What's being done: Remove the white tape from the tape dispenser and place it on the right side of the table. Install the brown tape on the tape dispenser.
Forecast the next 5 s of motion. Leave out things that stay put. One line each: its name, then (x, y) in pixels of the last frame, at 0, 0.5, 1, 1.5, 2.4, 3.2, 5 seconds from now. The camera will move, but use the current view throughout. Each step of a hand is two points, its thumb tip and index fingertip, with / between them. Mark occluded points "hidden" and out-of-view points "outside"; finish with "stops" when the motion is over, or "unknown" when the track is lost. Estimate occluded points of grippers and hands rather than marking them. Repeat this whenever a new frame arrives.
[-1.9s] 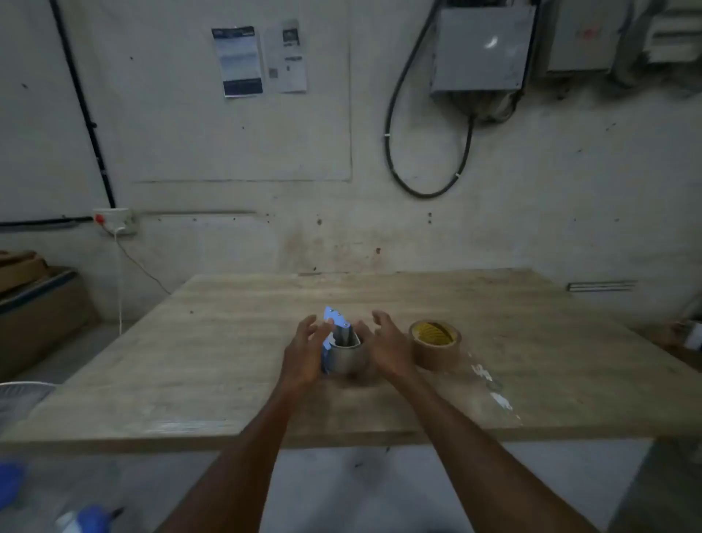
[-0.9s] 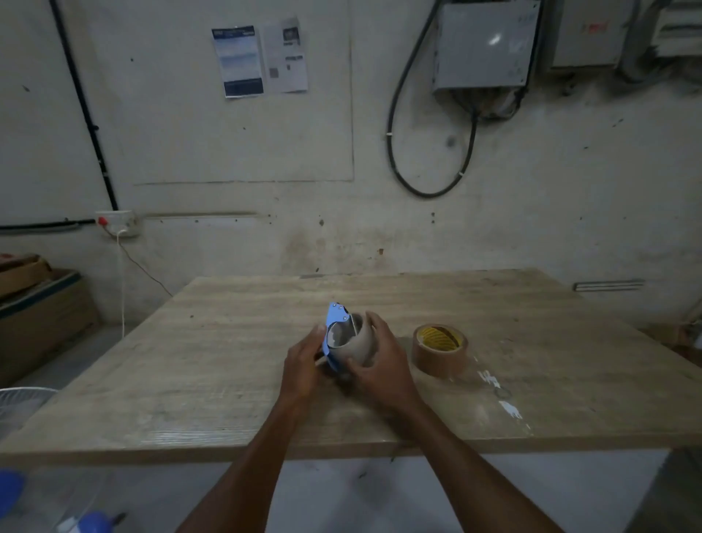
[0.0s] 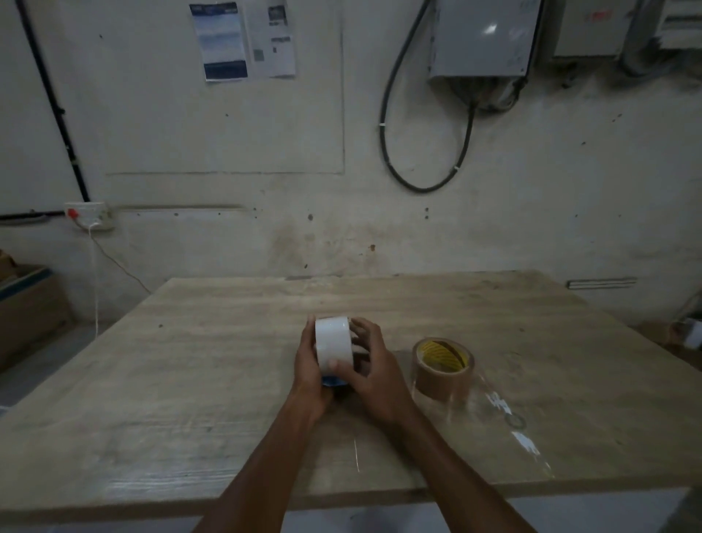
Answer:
blue tape dispenser: (333, 369) (335, 374) (339, 369) (339, 370) (328, 352) (330, 352) hidden
white tape roll: (333, 345) (335, 347) (336, 333) (335, 335) (383, 308) (524, 270) (528, 338)
brown tape roll: (443, 368) (443, 368) (443, 368) (443, 368) (443, 368) (443, 368) (426, 345)
right hand: (327, 363)/(346, 321) (334, 361)/(334, 346) (330, 319)/(333, 316) (321, 346)/(342, 295) (398, 300)/(396, 288) (496, 267)/(546, 267) (406, 347)/(444, 322)

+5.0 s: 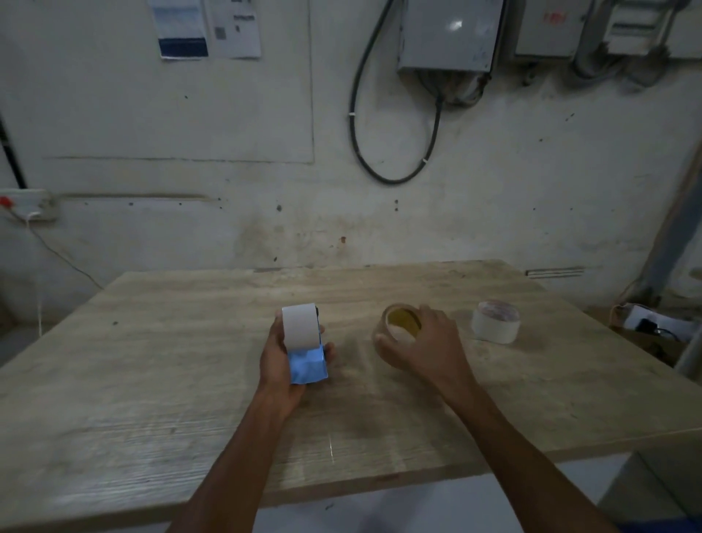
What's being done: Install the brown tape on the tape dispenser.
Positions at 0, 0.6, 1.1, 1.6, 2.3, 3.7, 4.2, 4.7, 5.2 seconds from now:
brown tape roll: (399, 331) (373, 308) (369, 318) (350, 324) (329, 331) (313, 348) (317, 348) stops
right hand: (379, 334)/(416, 308) (361, 334)/(390, 286) (360, 343)/(384, 291) (357, 327)/(348, 315) (342, 339)/(339, 332) (313, 376)/(308, 353) (339, 317)/(342, 300) (330, 315)/(327, 304) (330, 313)/(329, 313)

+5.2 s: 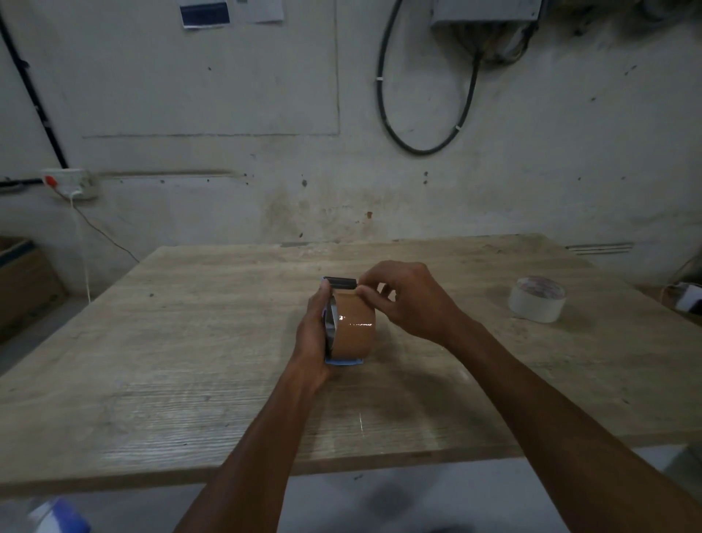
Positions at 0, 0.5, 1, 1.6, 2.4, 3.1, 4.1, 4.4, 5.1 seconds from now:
brown tape roll: (352, 324) (365, 324) (366, 324) (368, 335) (366, 339) (360, 340) (357, 341) stops
left hand: (331, 285)/(355, 297) (357, 299)/(349, 288) (366, 307)/(352, 283) (356, 287)/(350, 285) (360, 296)/(357, 291) (358, 304)/(356, 299) (353, 304)/(358, 297) (355, 304)/(359, 298) (345, 303)/(351, 300)
right hand: (360, 287)/(358, 287) (368, 280)/(370, 283) (370, 271)/(375, 277) (368, 268)/(372, 277) (351, 281)/(359, 293) (365, 288)/(367, 293) (360, 279)/(356, 286) (357, 277)/(355, 282) (342, 275)/(348, 279)

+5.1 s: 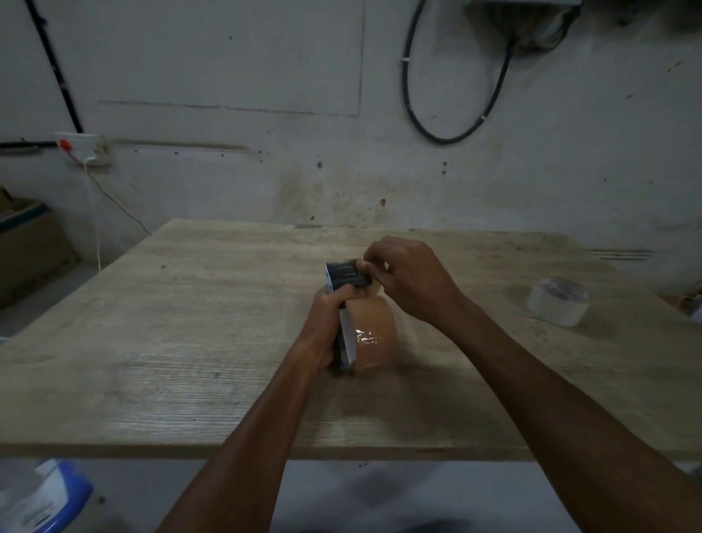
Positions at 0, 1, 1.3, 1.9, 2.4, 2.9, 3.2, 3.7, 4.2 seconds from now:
left hand: (361, 290)/(368, 288) (370, 294)/(375, 295) (365, 291)/(369, 296) (367, 292)/(370, 295) (367, 295)/(371, 297) (366, 291)/(373, 295) (368, 295)/(372, 305) (373, 300)/(375, 303) (362, 274)/(379, 289)
right hand: (361, 261)/(367, 266) (373, 255)/(366, 257) (364, 255)/(357, 258) (350, 252)/(347, 256) (352, 248)/(346, 249) (354, 252)/(346, 254) (362, 251)/(350, 251) (363, 251)/(356, 252) (366, 283)/(365, 286)

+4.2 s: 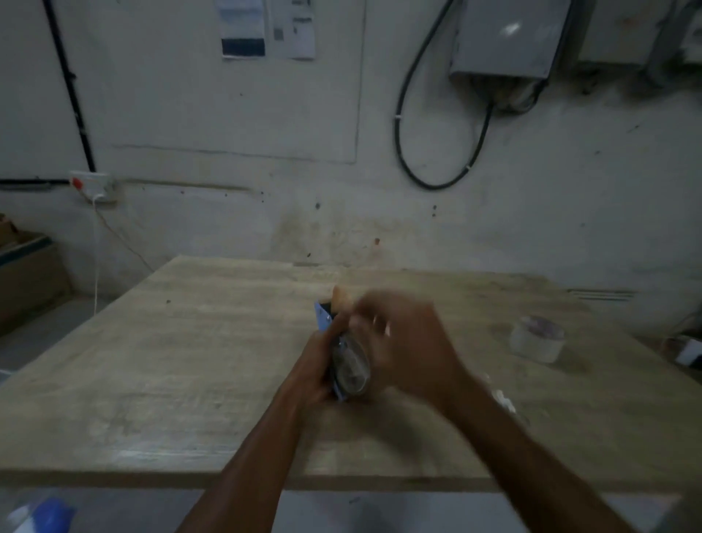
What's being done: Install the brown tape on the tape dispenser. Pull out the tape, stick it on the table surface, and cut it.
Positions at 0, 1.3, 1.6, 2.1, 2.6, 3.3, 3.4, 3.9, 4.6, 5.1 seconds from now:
blue tape dispenser: (340, 346) (380, 350) (396, 351) (398, 359) (397, 363) (414, 432) (418, 450) (413, 513) outside outside
brown tape roll: (360, 363) hidden (390, 374) (385, 384) (389, 395) (412, 485) (414, 506) outside outside outside
left hand: (356, 310)/(371, 324) (370, 295)/(371, 300) (379, 294)/(387, 298) (373, 298)/(388, 304) (383, 304)/(381, 309) (392, 335)/(387, 337) (398, 348)/(393, 349) (380, 384)/(394, 387) (382, 403)/(391, 405) (386, 406)/(388, 392)
right hand: (359, 319)/(358, 321) (374, 366)/(379, 346) (396, 325)/(408, 356) (396, 320)/(395, 329) (393, 324)/(383, 338) (403, 382)/(396, 407) (405, 397)/(398, 420) (396, 451)/(411, 461) (392, 482)/(411, 493) (392, 484)/(412, 494)

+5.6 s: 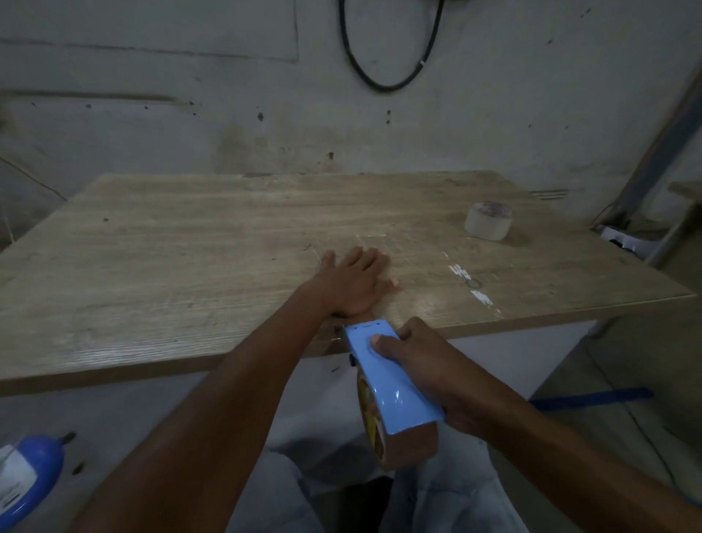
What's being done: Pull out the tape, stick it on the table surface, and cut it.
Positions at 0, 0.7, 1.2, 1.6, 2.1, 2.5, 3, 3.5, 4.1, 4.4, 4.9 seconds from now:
blue tape dispenser: (389, 377) (391, 393) (392, 400) (392, 398) (398, 388) (399, 386) (383, 429) (422, 303) (377, 218) (376, 225) (378, 224)
brown tape roll: (395, 423) (395, 442) (394, 446) (396, 446) (402, 435) (402, 434) (388, 478) (432, 351) (418, 230) (410, 234) (413, 232)
left hand: (393, 281)/(385, 255) (392, 279)/(384, 254) (403, 285)/(390, 261) (400, 283)/(392, 260) (399, 284)/(391, 258) (400, 284)/(391, 258) (400, 284)/(392, 259) (376, 286)/(371, 261) (324, 255)/(313, 236) stops
right hand: (371, 333)/(385, 341) (371, 352)/(382, 354) (374, 343)/(364, 379) (374, 347)/(371, 383) (367, 337)/(373, 366) (371, 339)/(372, 370) (359, 378)/(361, 410) (414, 288)/(408, 300) (378, 237)/(375, 225) (376, 260)/(376, 238) (374, 266)/(377, 236)

